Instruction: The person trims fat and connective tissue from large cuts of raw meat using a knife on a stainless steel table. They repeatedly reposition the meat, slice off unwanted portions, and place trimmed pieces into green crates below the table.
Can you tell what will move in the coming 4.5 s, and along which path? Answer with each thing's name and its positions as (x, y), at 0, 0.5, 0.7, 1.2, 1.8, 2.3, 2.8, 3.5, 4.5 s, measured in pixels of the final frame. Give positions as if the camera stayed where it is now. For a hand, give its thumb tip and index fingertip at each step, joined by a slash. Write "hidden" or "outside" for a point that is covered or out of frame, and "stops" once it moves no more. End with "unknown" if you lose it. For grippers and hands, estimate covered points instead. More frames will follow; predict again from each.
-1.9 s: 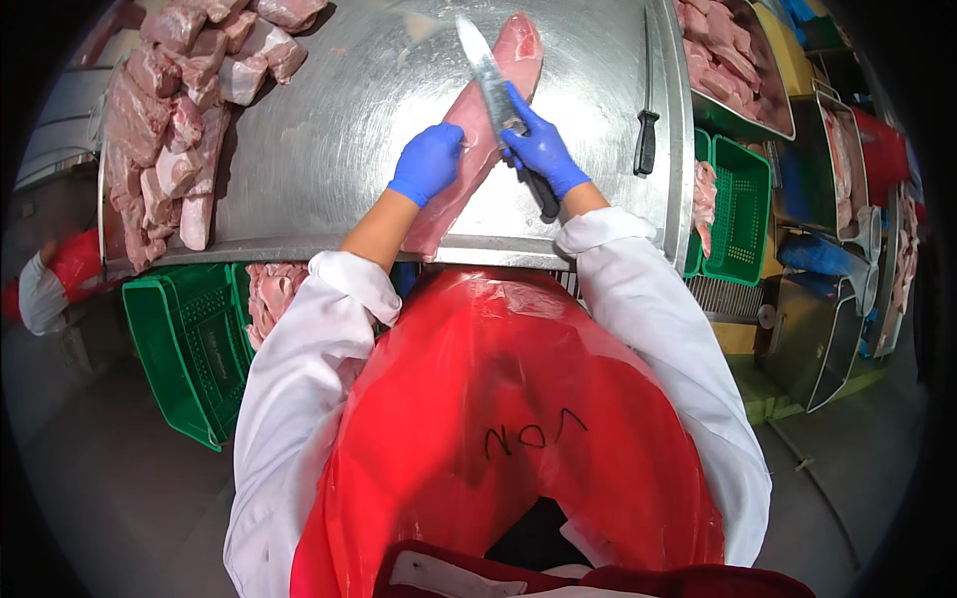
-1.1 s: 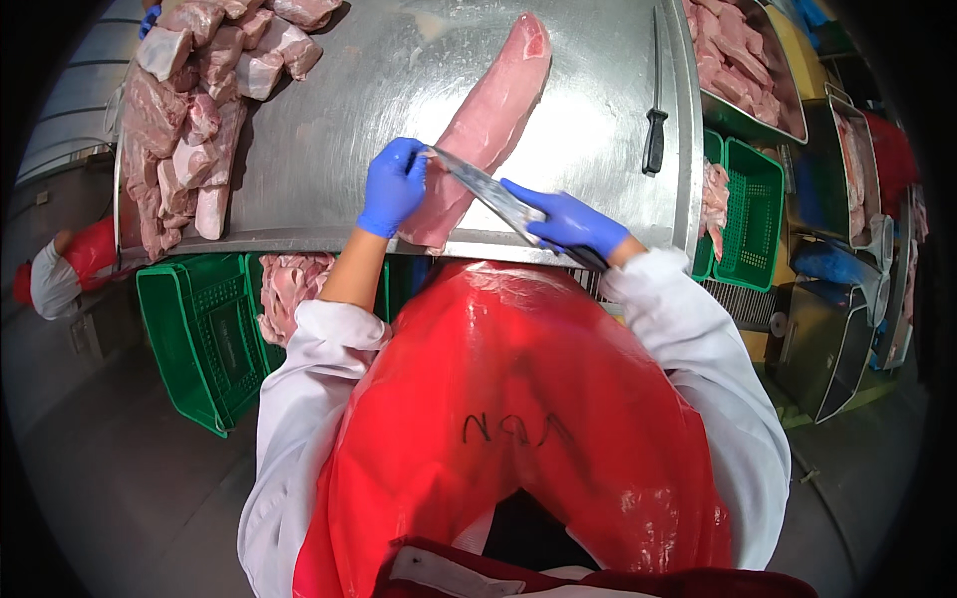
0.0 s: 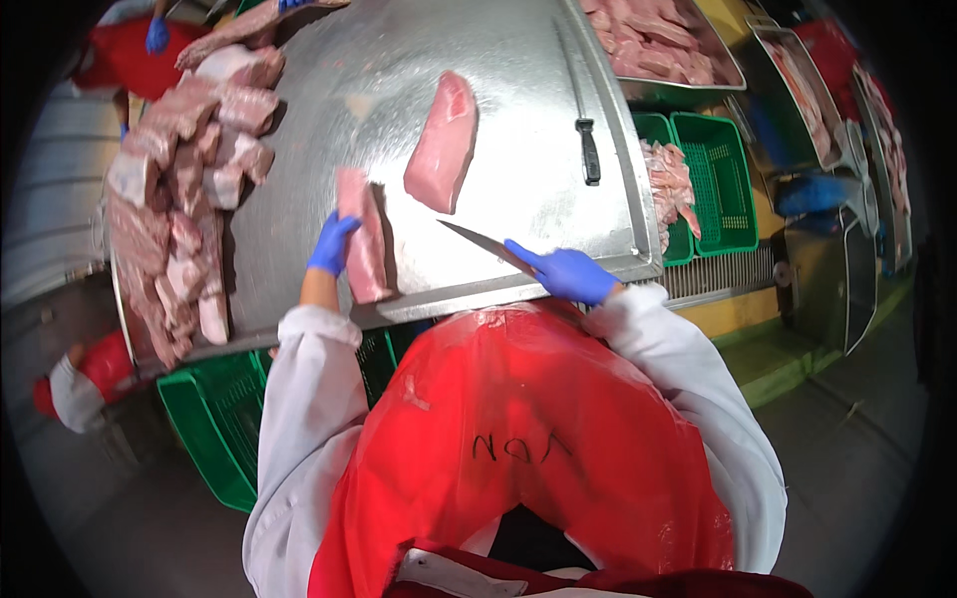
large black-handled knife: (511, 259) (598, 230) (616, 256) (611, 228) (507, 216) (497, 245) (536, 214) (479, 152) (452, 185)
trimmed lean pork loin: (443, 144) (443, 144) (441, 141) (595, 21) hidden hidden hidden hidden hidden
long pork loin with fat cap: hidden hidden hidden hidden (136, 166) (144, 177) (200, 203) (407, 190) (385, 150)
left hand: (357, 219)/(355, 204) (489, 53)/(445, 29) (455, 155)/(424, 116) outside (152, 143)/(134, 176) (135, 156)/(139, 162) (200, 234)/(228, 187) (411, 148)/(381, 111) (386, 147)/(359, 116)
right hand: (545, 271)/(512, 241) (604, 267)/(614, 224) (618, 294)/(635, 252) (621, 278)/(633, 232) (522, 258)/(523, 210) (506, 293)/(514, 246) (553, 259)/(553, 211) (474, 161)/(481, 125) (458, 201)/(460, 163)

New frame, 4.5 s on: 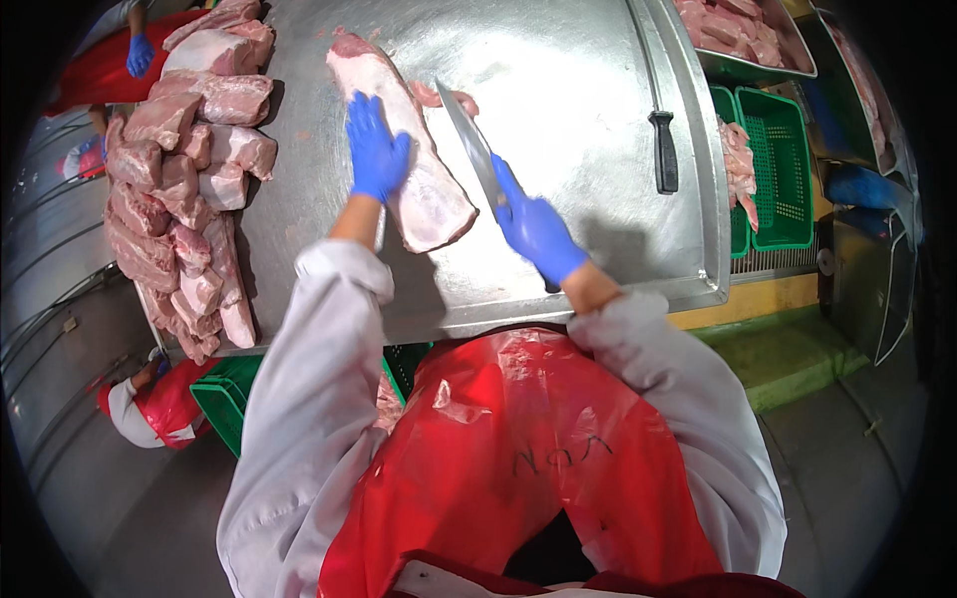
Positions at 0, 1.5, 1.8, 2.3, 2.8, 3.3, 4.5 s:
large black-handled knife: (492, 182) (623, 266) (486, 201) (454, 276) (615, 198) (657, 250) (476, 125)
long pork loin with fat cap: (404, 142) (371, 186) (353, 196) (353, 196) (353, 196) (353, 196) (392, 204)
small meat trimming: (446, 99) (446, 99) (446, 99) (446, 99) (447, 98) (312, 325) hidden
small meat trimming: hidden hidden (316, 222) (284, 280) hidden hidden hidden
left hand: (405, 132)/(366, 97) (440, 201)/(406, 162) (341, 228)/(348, 221) (252, 285)/(260, 279) (458, 126)/(451, 95) (314, 315)/(315, 326) (456, 271)/(430, 224)
right hand: (500, 202)/(500, 155) (623, 295)/(637, 239) (492, 217)/(476, 157) (475, 283)/(429, 253) (621, 229)/(624, 163) (655, 277)/(670, 223) (487, 148)/(469, 90)

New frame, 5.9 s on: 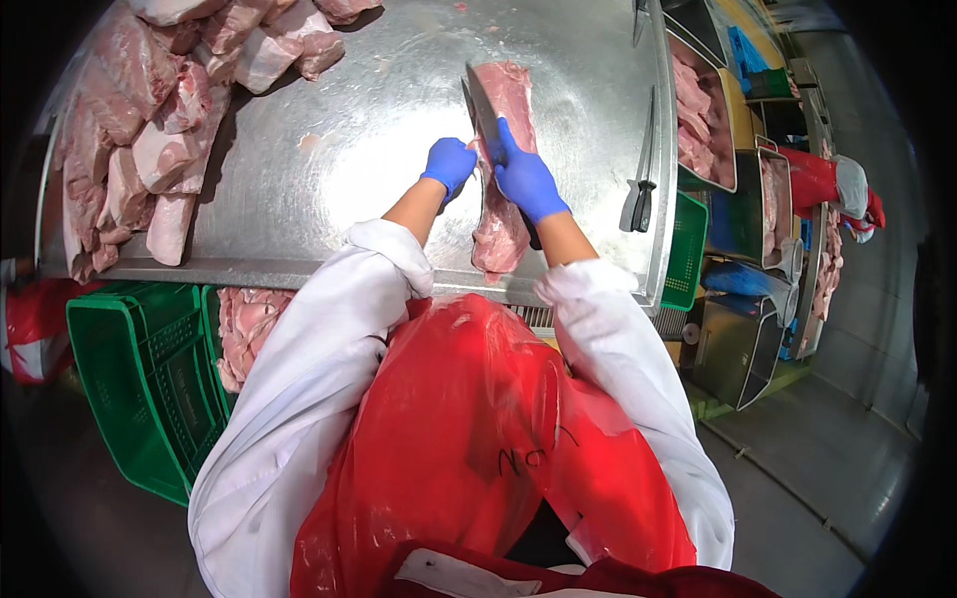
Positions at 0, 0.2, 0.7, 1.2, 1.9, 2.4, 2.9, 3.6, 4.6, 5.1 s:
large black-handled knife: (495, 145) (507, 195) (512, 202) (511, 163) (506, 246) (601, 226) (633, 302) (628, 300) (585, 202) (564, 232)
long pork loin with fat cap: (505, 167) (498, 161) (503, 166) (500, 168) (537, 174) (509, 173) (505, 184) (534, 182) (558, 194) (564, 191)
left hand: (476, 147)/(464, 160) (467, 141)/(460, 157) (476, 120)/(471, 130) (475, 195)/(471, 192) (488, 194)/(486, 198) (528, 186)/(460, 133) (485, 204)/(468, 191) (579, 196)/(569, 196) (592, 169)/(588, 168) (611, 145)/(607, 146)
right hand: (502, 164)/(504, 118) (521, 223)/(512, 175) (525, 217)/(510, 173) (516, 181)/(514, 134) (508, 252)/(488, 210) (599, 249)/(612, 207) (624, 310)/(647, 275) (621, 296)/(642, 268) (578, 228)/(586, 192) (564, 239)/(571, 199)

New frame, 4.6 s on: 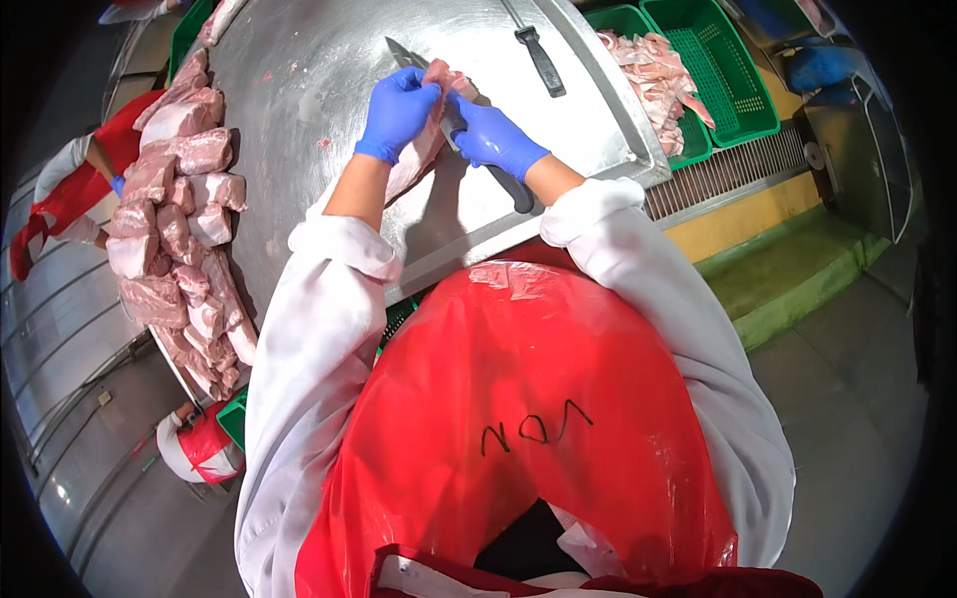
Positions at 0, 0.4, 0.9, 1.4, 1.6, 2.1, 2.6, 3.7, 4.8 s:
large black-handled knife: (456, 126) (454, 175) (421, 194) (380, 215) (368, 203) (352, 281) (307, 303) (483, 88) (465, 125)
long pork loin with fat cap: (407, 154) (388, 159) (362, 163) (335, 185) (325, 218) (280, 282) (253, 335) (373, 154) (384, 150)
thick strip of pork fat: (435, 78) (393, 92) (357, 129) (310, 206) (302, 231) (268, 271) (198, 326) hidden hidden
left hand: (428, 93)/(429, 94) (395, 69)/(398, 71) (353, 63)/(354, 66) (308, 64)/(317, 72) (301, 70)/(308, 78) (236, 120)/(253, 116) (205, 279)/(242, 217) (425, 89)/(422, 92) (349, 153)/(341, 150)
right hand: (467, 157)/(454, 113) (455, 183)/(439, 136) (409, 188)/(396, 143) (380, 223)/(368, 182) (361, 209)/(351, 165) (350, 277)/(338, 235) (313, 311)/(290, 272) (485, 104)/(481, 55) (476, 152)/(466, 107)

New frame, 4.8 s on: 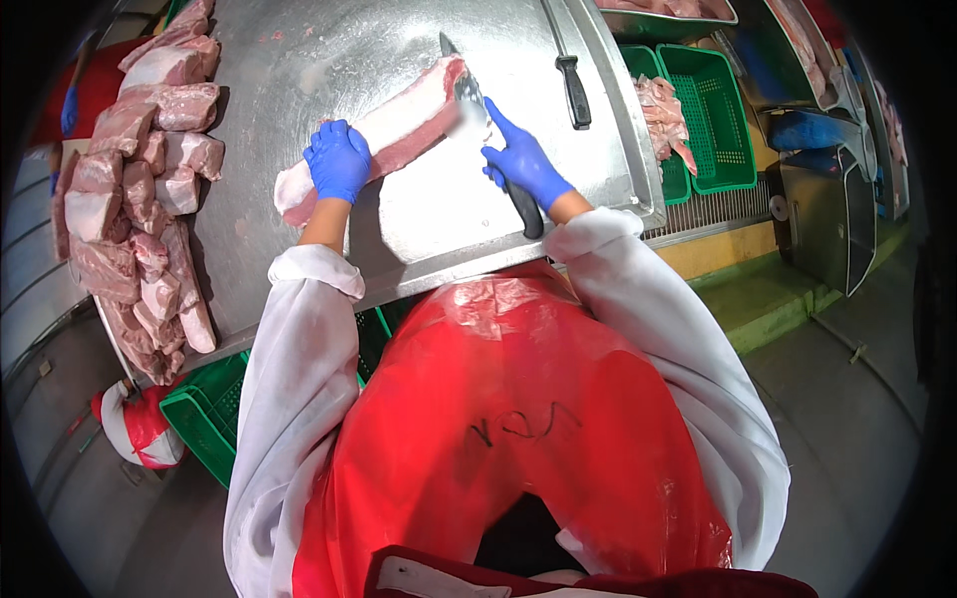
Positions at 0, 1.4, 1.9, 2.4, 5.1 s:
large black-handled knife: (487, 135) (482, 158) (467, 160) (419, 135) (334, 259)
long pork loin with fat cap: (381, 138) (387, 145) (385, 138) (375, 129) (345, 120)
thin strip of fat and meat: hidden (431, 84) (416, 79) (397, 74) hidden
left hand: (352, 134)/(343, 129) (439, 81)/(427, 90) (424, 63)/(419, 71) (401, 40)/(395, 48) unknown
right hand: (494, 165)/(492, 117) (482, 164)/(474, 115) (462, 158)/(453, 114) (412, 147)/(411, 98) (347, 278)/(318, 248)

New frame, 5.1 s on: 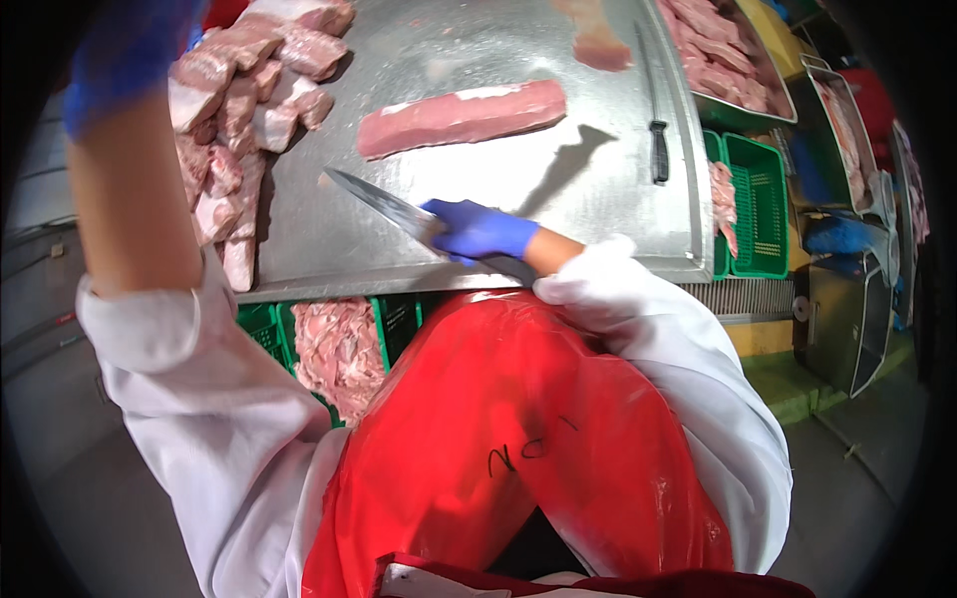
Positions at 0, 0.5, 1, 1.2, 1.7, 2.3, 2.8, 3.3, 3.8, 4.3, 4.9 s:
large black-handled knife: (426, 229) (680, 237) (684, 251) (651, 229) (638, 230) (612, 216) (577, 180) (614, 171) (640, 204) (546, 223) (526, 215)
thin strip of fat and meat: hidden (481, 202) (486, 201) (483, 202) (487, 205) (479, 221) (495, 233) (445, 218) (403, 155) (439, 235) (433, 247)
small square piece of lean meat: hidden hidden hidden hidden (571, 156) (571, 156) (568, 149) (607, 150) (609, 189) stops
right hand: (436, 248)/(412, 215) (675, 261)/(680, 227) (676, 267)/(686, 235) (661, 246)/(661, 216) (650, 239)/(642, 212) (629, 244)/(621, 211) (588, 199)/(578, 169) (632, 197)/(624, 166) (655, 220)/(644, 202) (576, 241)/(558, 213) (552, 237)/(538, 207)

